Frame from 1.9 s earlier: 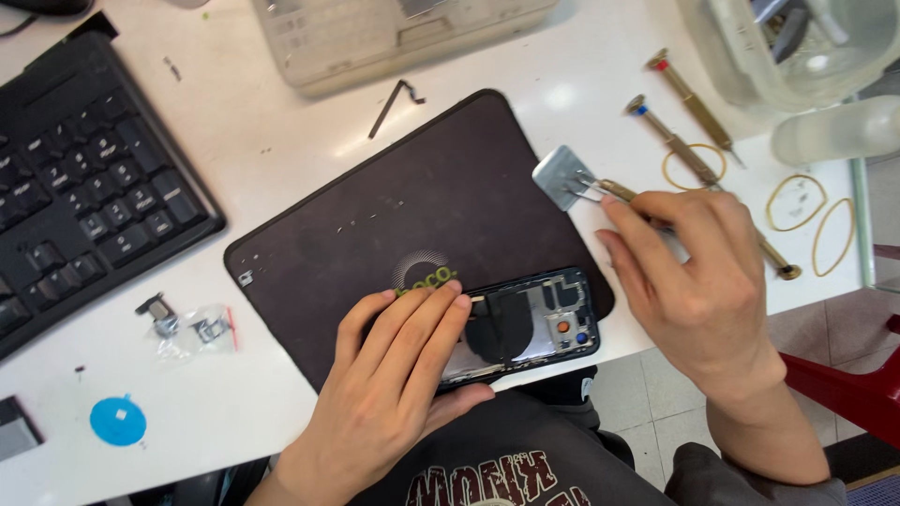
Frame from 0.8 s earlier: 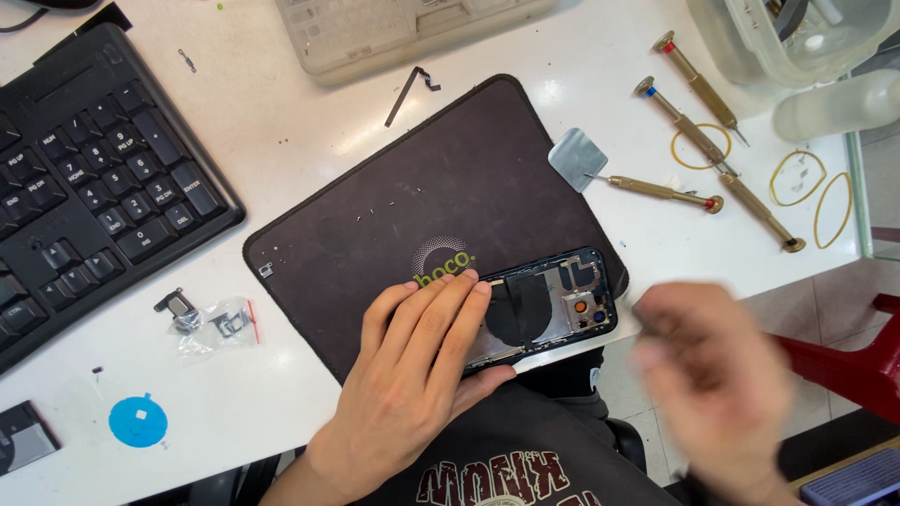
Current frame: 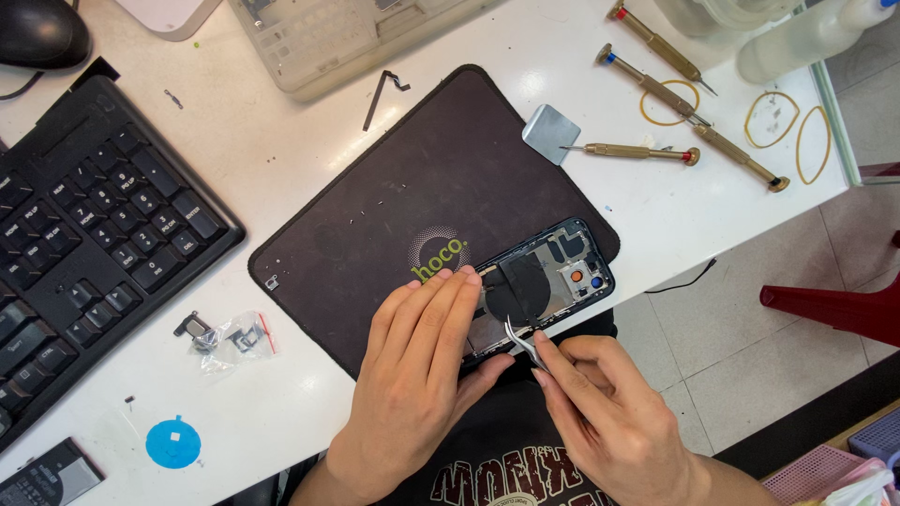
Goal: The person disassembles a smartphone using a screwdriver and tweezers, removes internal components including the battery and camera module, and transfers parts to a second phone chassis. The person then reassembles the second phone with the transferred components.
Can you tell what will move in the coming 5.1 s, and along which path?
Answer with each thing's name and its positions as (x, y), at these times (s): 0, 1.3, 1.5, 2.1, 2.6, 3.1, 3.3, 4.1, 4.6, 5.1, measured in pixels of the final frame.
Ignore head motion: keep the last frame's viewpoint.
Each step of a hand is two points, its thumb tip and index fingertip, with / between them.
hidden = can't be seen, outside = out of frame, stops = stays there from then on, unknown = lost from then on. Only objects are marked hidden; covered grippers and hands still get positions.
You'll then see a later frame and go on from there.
open dark blue phone chassis: (512, 294) (525, 285) (528, 285) (529, 282) (530, 281) (522, 279) (522, 278) (517, 277) (518, 275) (510, 279)
curved metal tweezers: (540, 361) (568, 363) (633, 324) (619, 297) (575, 282) (560, 281) (560, 283) (561, 282) (613, 272) (575, 272)
left hand: (506, 361)/(471, 277) (503, 341)/(506, 314) (497, 332)/(504, 308) (499, 330)/(507, 307) (497, 329)/(506, 309) (504, 326)/(508, 309) (502, 321)/(507, 307) (498, 324)/(503, 302) (499, 350)/(498, 306) (476, 317)/(491, 302)
right hand: (539, 378)/(536, 340) (570, 376)/(574, 346) (637, 341)/(622, 302) (628, 320)/(607, 281) (620, 303)/(583, 272) (608, 296)/(571, 270) (606, 299)/(572, 272) (610, 303)/(572, 275) (648, 296)/(623, 256) (548, 287)/(555, 283)

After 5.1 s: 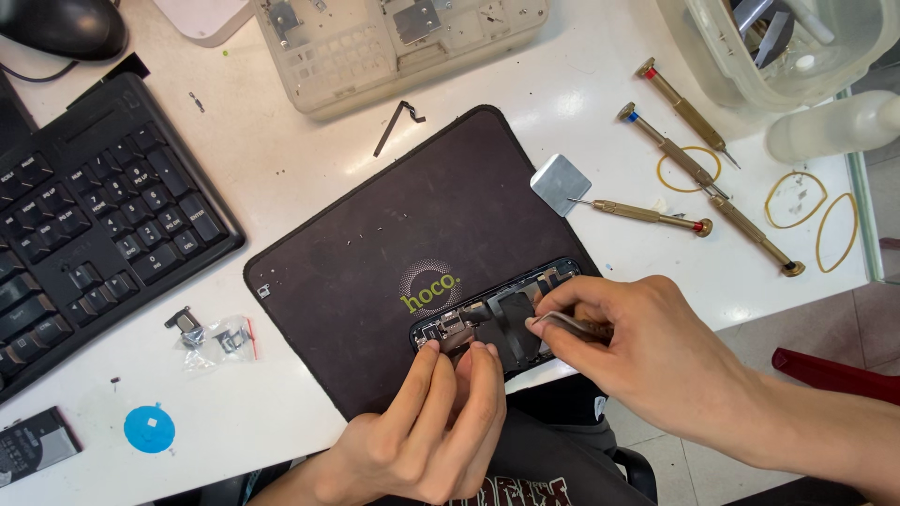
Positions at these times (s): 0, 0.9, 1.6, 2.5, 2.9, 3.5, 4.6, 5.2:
curved metal tweezers: (574, 326) (572, 319) (572, 294) (573, 301) (581, 300) (565, 305) (559, 311) (558, 311)
left hand: (465, 363)/(482, 349) (475, 373)/(480, 347) (473, 363)/(486, 337) (455, 377)/(466, 348) (450, 378)/(464, 346) (452, 378)/(470, 343) (452, 379)/(472, 350) (467, 384)/(469, 349)
right hand: (544, 337)/(552, 332) (533, 333)/(546, 341) (528, 313)/(546, 311) (527, 310)/(540, 317) (524, 311)/(535, 316) (512, 312)/(522, 303) stops

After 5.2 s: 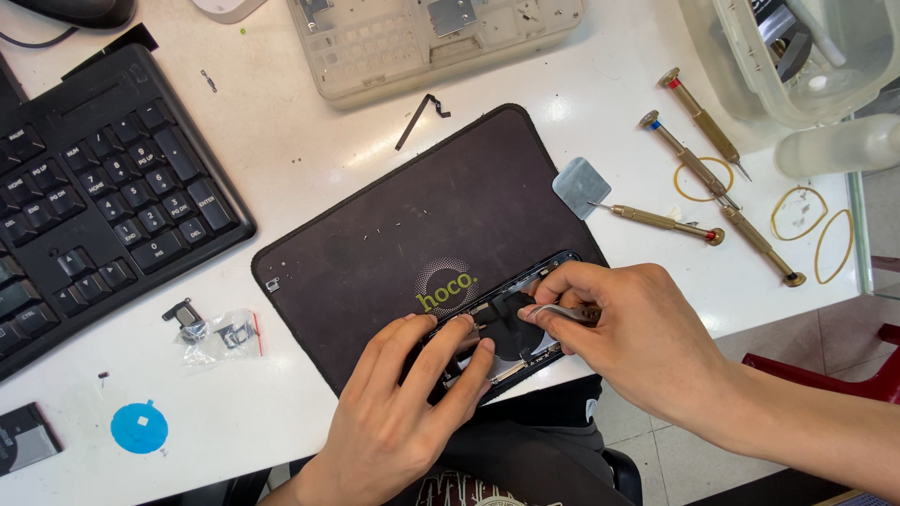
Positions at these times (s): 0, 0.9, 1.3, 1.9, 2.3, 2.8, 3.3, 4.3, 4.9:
open dark blue phone chassis: (503, 329) (501, 332) (500, 334) (500, 334) (503, 333) (504, 337) (505, 335) (500, 337) (475, 337)
curved metal tweezers: (571, 312) (589, 321) (576, 312) (549, 366) (560, 350) (566, 361) (575, 366) (603, 384) (636, 319)
left hand: (480, 383)/(484, 348) (474, 402)/(483, 366) (475, 401)/(480, 366) (475, 398)/(482, 368) (476, 397)/(482, 365) (477, 398)/(483, 369) (476, 407)/(482, 378) (471, 405)/(477, 371) (465, 364)/(467, 329)
right hand: (526, 317)/(536, 305) (538, 314)/(550, 294) (541, 306)/(540, 284) (546, 327)/(525, 298) (540, 333)/(527, 298) (547, 343)/(525, 298) (563, 334)/(534, 295) (559, 339)/(545, 307) (588, 297)/(580, 265)

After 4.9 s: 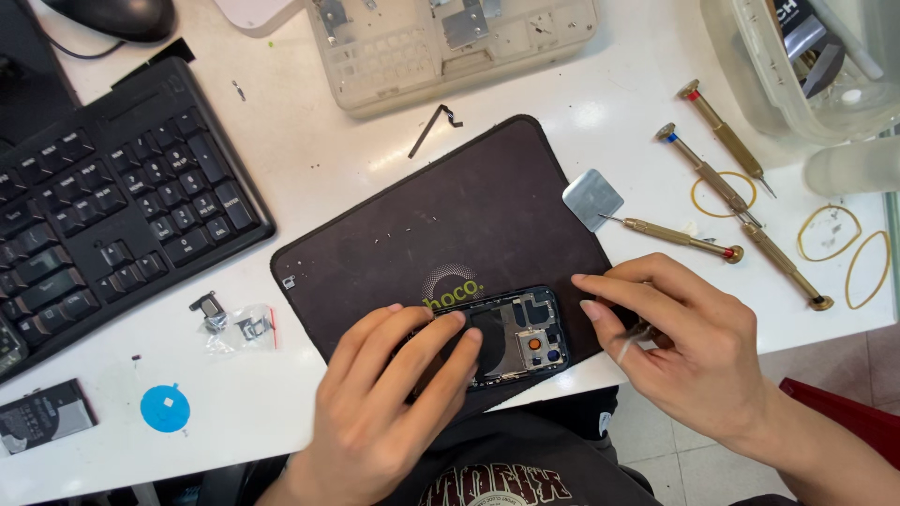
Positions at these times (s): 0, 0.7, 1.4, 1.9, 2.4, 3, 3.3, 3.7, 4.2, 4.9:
open dark blue phone chassis: (475, 342) (476, 345) (478, 342) (471, 343) (478, 386) (488, 408) (481, 403) (475, 398) (473, 401) (489, 411)
curved metal tweezers: (640, 332) (564, 311) (555, 322) (557, 318) (596, 412) (610, 451) (601, 404) (597, 390) (596, 389) (604, 443)
left hand: (465, 368)/(468, 333) (481, 312)/(467, 298) (482, 308)/(467, 296) (482, 312)/(463, 298) (487, 373)/(465, 352) (500, 409)/(479, 387) (495, 382)/(475, 363) (490, 373)/(472, 357) (491, 378)/(472, 360) (502, 400)/(480, 393)
right hand: (592, 307)/(584, 275) (518, 306)/(517, 287) (527, 314)/(515, 286) (531, 314)/(519, 286) (540, 361)/(539, 337) (556, 394)/(549, 380) (542, 370)/(538, 351) (534, 362)/(528, 343) (535, 365)/(528, 346) (546, 389)/(539, 378)

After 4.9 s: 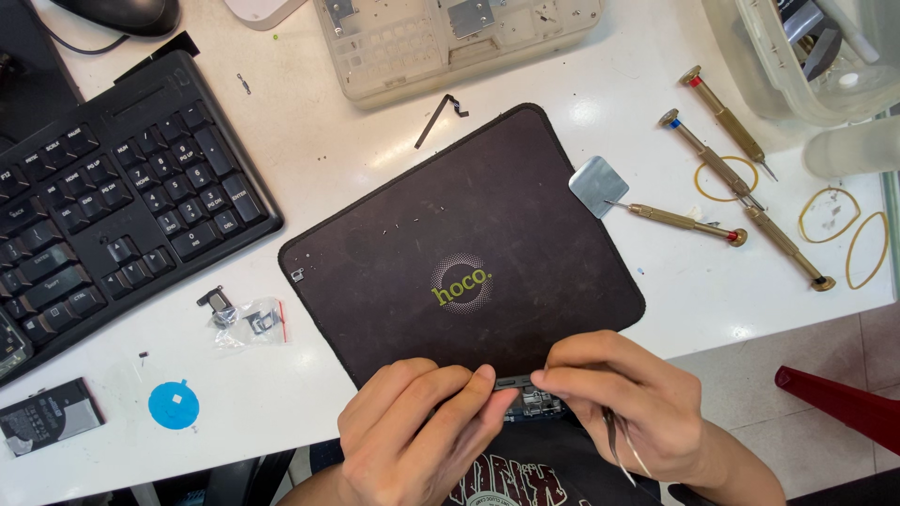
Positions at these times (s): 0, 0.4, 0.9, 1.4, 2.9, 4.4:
open dark blue phone chassis: (498, 396) (501, 401) (506, 417) (504, 409) (490, 415) (489, 438)
curved metal tweezers: (615, 427) (616, 448) (615, 438) (613, 436) (617, 410) (598, 423)
left hand: (511, 385)/(488, 377) (511, 398)/(486, 391) (525, 435)/(494, 413) (523, 423)/(492, 401) (499, 391)/(475, 370) (503, 425)/(471, 416)
right hand: (555, 375)/(548, 363) (550, 399)/(540, 382) (557, 432)/(539, 422) (555, 427)/(540, 411) (562, 389)/(530, 365) (554, 419)/(521, 402)

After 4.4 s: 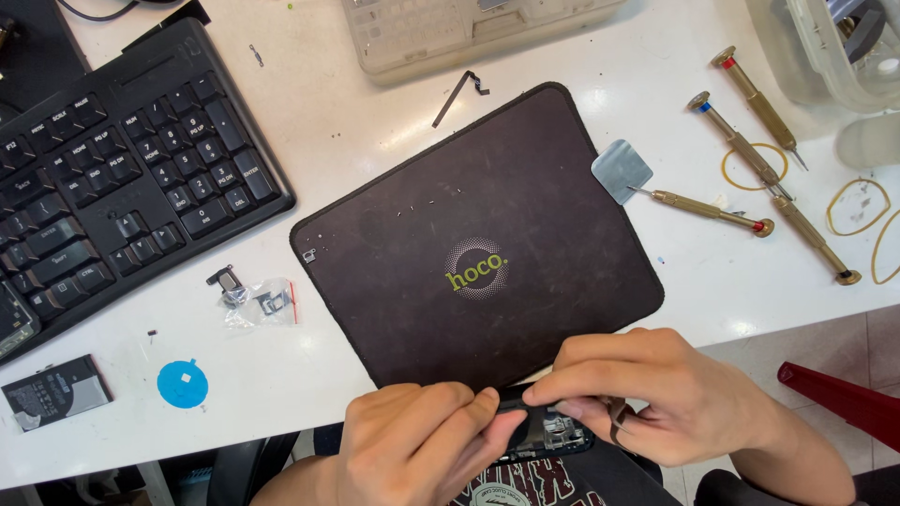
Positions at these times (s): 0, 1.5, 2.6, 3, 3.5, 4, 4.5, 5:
curved metal tweezers: (617, 415) (618, 414) (618, 426) (613, 421) (606, 414) (612, 419) (611, 409) (607, 392)
left hand: (518, 414)/(485, 404) (516, 412)/(486, 398) (510, 421)/(485, 404) (510, 420)/(486, 408) (506, 415)/(482, 405) (506, 415)/(482, 405) (501, 415)/(477, 404) (494, 399)/(467, 388)
right hand: (570, 409)/(538, 391) (566, 402)/(537, 376) (568, 421)/(521, 398) (568, 418)/(519, 401) (565, 416)/(515, 398) (567, 415)/(522, 402) (557, 407)/(528, 381) (556, 389)/(528, 383)

